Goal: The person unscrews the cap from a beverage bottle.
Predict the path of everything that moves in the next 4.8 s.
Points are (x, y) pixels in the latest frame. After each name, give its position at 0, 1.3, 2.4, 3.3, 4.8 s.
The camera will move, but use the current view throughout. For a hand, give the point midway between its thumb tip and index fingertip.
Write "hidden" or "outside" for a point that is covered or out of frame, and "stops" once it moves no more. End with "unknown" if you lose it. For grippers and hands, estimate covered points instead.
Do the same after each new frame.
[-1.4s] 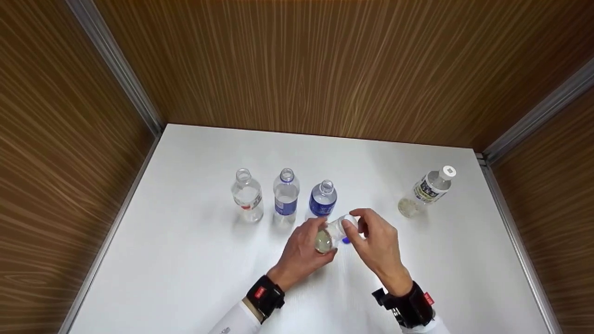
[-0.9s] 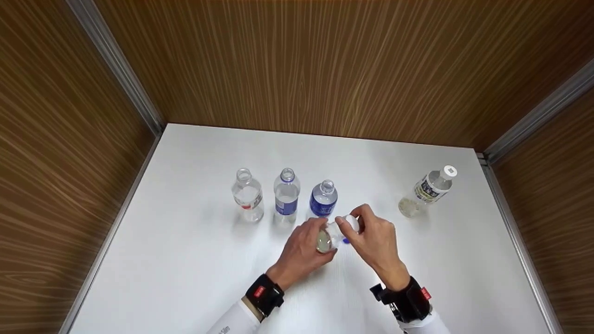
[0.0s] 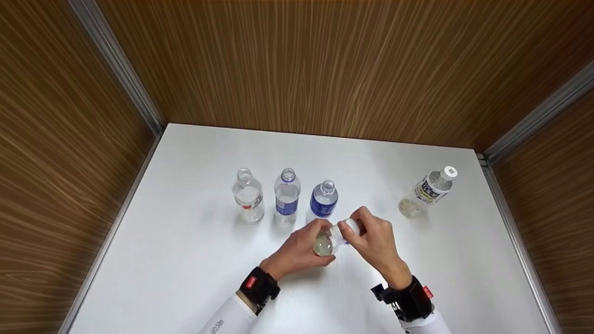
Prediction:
wide white bottle cap: (351, 227) (349, 224) (350, 225) (351, 225) (374, 231)
left hand: (337, 240) (333, 234) (333, 234) (334, 235) (326, 232)
right hand: (351, 222) (351, 216) (349, 219) (349, 220) (377, 228)

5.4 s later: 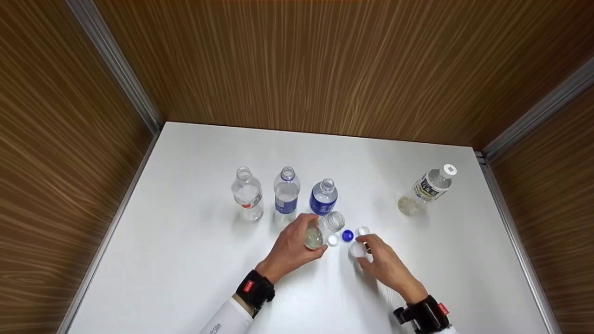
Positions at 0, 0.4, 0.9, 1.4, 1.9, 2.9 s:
clear bottle with green label: (320, 231) (322, 232) (325, 233) (332, 233) (335, 233) (357, 204)
wide white bottle cap: (358, 249) (350, 254) stops
left hand: (327, 231) (329, 231) (333, 231) (340, 232) (344, 232) (325, 233)
right hand: (363, 247) (356, 252) (354, 245) (346, 233) (345, 228) (373, 193)

